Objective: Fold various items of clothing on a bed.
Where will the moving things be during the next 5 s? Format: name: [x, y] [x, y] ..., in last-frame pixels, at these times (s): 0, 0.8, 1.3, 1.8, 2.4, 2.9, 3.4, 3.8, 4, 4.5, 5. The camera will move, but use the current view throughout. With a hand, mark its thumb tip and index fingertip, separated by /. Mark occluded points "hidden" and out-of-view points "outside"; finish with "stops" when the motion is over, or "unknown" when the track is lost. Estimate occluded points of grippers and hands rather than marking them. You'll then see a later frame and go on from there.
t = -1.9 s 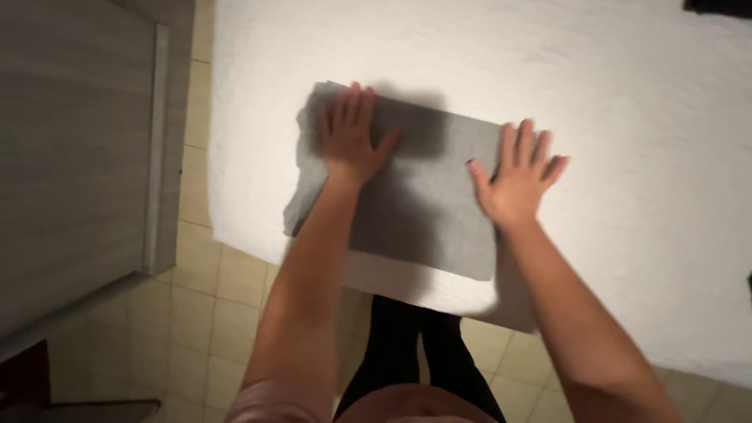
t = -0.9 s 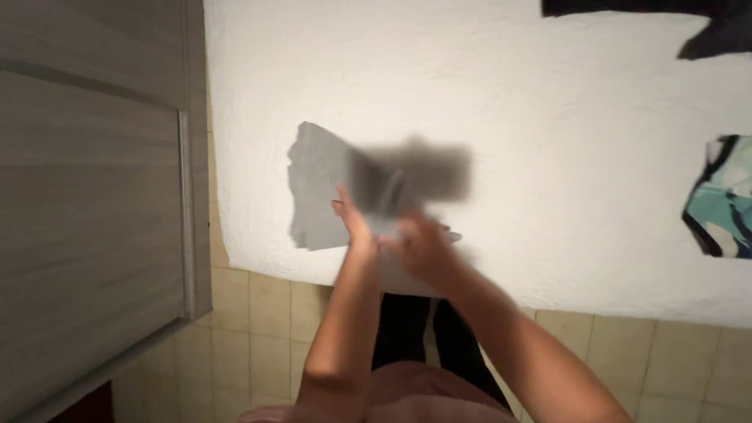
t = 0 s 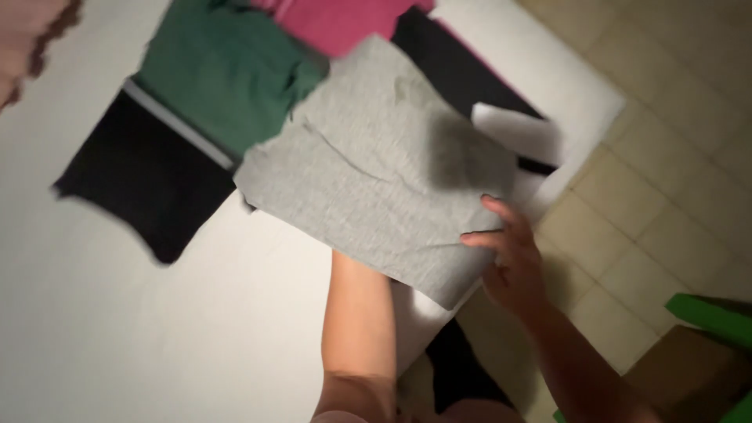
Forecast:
grey T-shirt: [382, 170] [493, 106] [512, 77] [550, 92] stops
left hand: [310, 146]/[337, 125] [355, 109]/[364, 102] [466, 190]/[451, 190] [498, 241]/[487, 232] [672, 299]/[665, 278] outside outside unknown
right hand: [495, 259]/[470, 240] [568, 180]/[602, 164] [564, 134]/[586, 129] [529, 208]/[553, 195] outside outside outside outside outside outside outside

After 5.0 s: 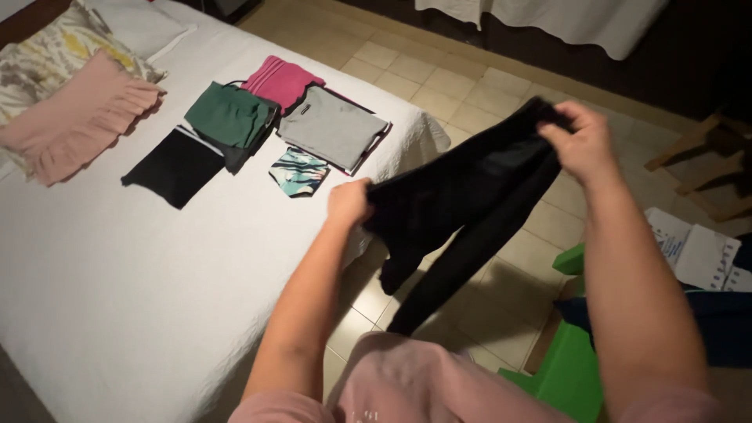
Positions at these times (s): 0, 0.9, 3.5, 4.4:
black track pants: [464, 194] [416, 155] outside [247, 350]
left hand: [371, 205]/[368, 187] [394, 111]/[401, 94] outside [272, 390]/[267, 401]
right hand: [541, 126]/[543, 117] [418, 104]/[415, 90] [111, 259]/[114, 259] [267, 284]/[257, 282]

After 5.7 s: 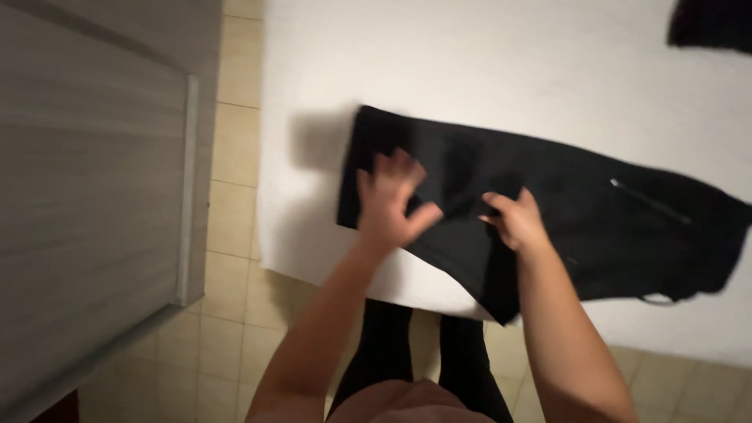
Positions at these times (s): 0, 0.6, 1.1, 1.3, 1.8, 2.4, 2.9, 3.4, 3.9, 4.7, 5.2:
black track pants: [529, 211] [529, 208] [578, 208] [503, 189] [440, 197] [538, 217] [656, 285] outside outside outside outside
left hand: [443, 224]/[430, 186] [536, 207]/[537, 160] [499, 203]/[503, 184] [450, 232]/[456, 233] [416, 263]/[402, 247] [466, 219]/[447, 203] [540, 266]/[531, 248] outside outside outside outside
right hand: [495, 190]/[497, 181] [652, 276]/[663, 293] [591, 243]/[599, 231] [400, 229]/[413, 172] [462, 138]/[485, 101] [563, 245]/[577, 244] [637, 286]/[635, 270] outside outside outside outside

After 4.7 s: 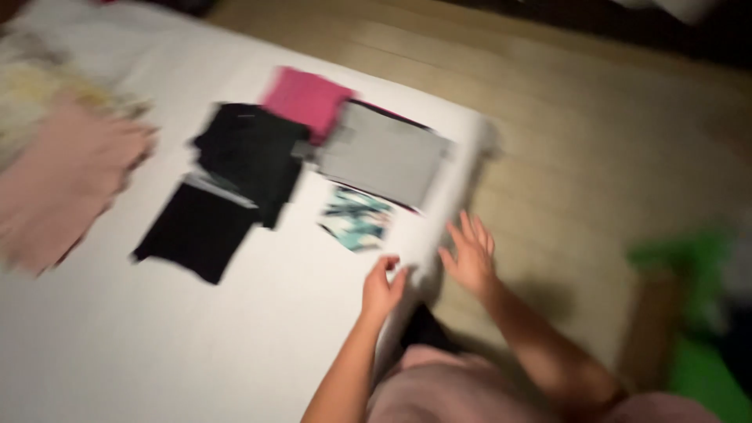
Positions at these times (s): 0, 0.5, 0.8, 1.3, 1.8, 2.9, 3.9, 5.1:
navy sweatshirt with mint stripes: hidden outside outside outside outside [519, 161] [359, 351] [178, 288]
left hand: [404, 270]/[396, 260] [539, 281]/[531, 265] [611, 255]/[602, 240] [680, 226]/[672, 211] [697, 217]/[687, 201] [476, 225]/[467, 153] [273, 342]/[274, 338] outside
right hand: [442, 254]/[449, 225] [614, 272]/[635, 249] outside outside outside [527, 197]/[538, 158] [336, 294]/[317, 289] [325, 271]/[307, 242]

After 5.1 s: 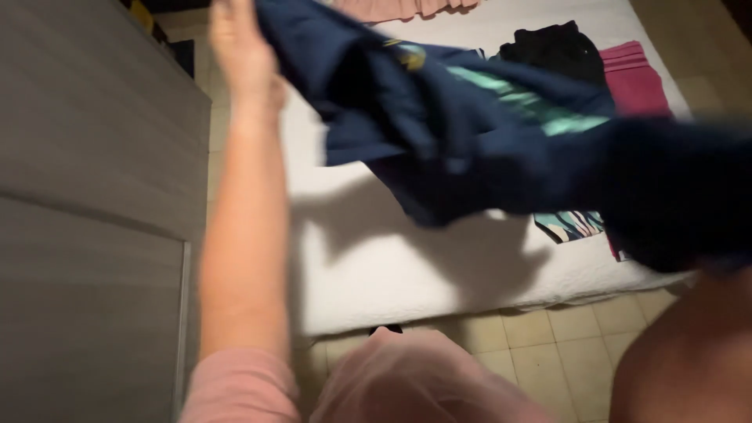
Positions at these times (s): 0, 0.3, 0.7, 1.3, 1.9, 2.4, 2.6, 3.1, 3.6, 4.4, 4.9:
navy sweatshirt with mint stripes: [482, 135] [382, 148] [362, 166] [356, 173] [371, 192] [382, 203] [381, 204] [364, 200] [359, 205] [363, 210] [357, 215]
left hand: outside [237, 77]/[225, 72] [353, 276]/[343, 255] [327, 286]/[330, 273] [323, 342]/[319, 334] [255, 266]/[257, 264] [279, 237]/[282, 240] [218, 250]/[226, 261] [209, 260]/[216, 267] [346, 324]/[331, 314] [295, 377]/[284, 373]
right hand: [679, 242]/[681, 210] [369, 243]/[361, 222] [441, 260]/[441, 238] [473, 199]/[491, 196] [505, 238]/[523, 243] [505, 227]/[522, 226] [502, 209]/[515, 210] [509, 208]/[524, 212] [520, 213]/[527, 220] [494, 264]/[506, 261] [501, 273]/[486, 246]

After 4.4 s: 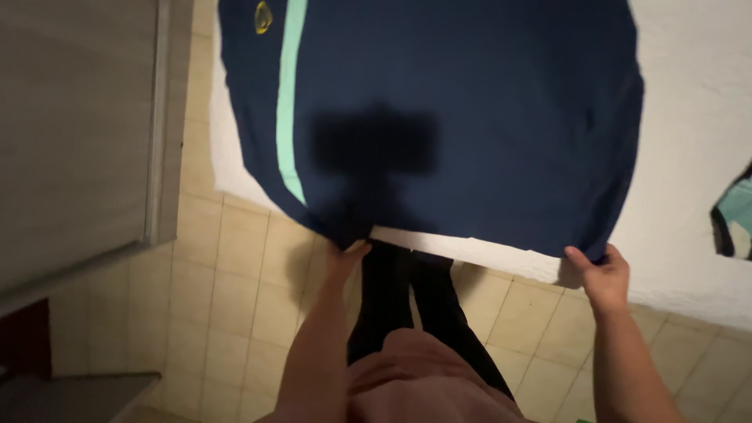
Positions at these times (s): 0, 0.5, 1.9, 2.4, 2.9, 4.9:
navy sweatshirt with mint stripes: [435, 118] [433, 126] [449, 91] [473, 120] [464, 117] hidden
left hand: [364, 241]/[350, 224] [299, 284]/[287, 275] [271, 128]/[257, 136] [267, 172]/[256, 184] [320, 178]/[312, 165] [369, 198]/[360, 174]
right hand: [569, 248]/[581, 247] [571, 261]/[574, 227] [650, 193]/[654, 205] [634, 217]/[634, 234] [527, 186]/[545, 171] unknown

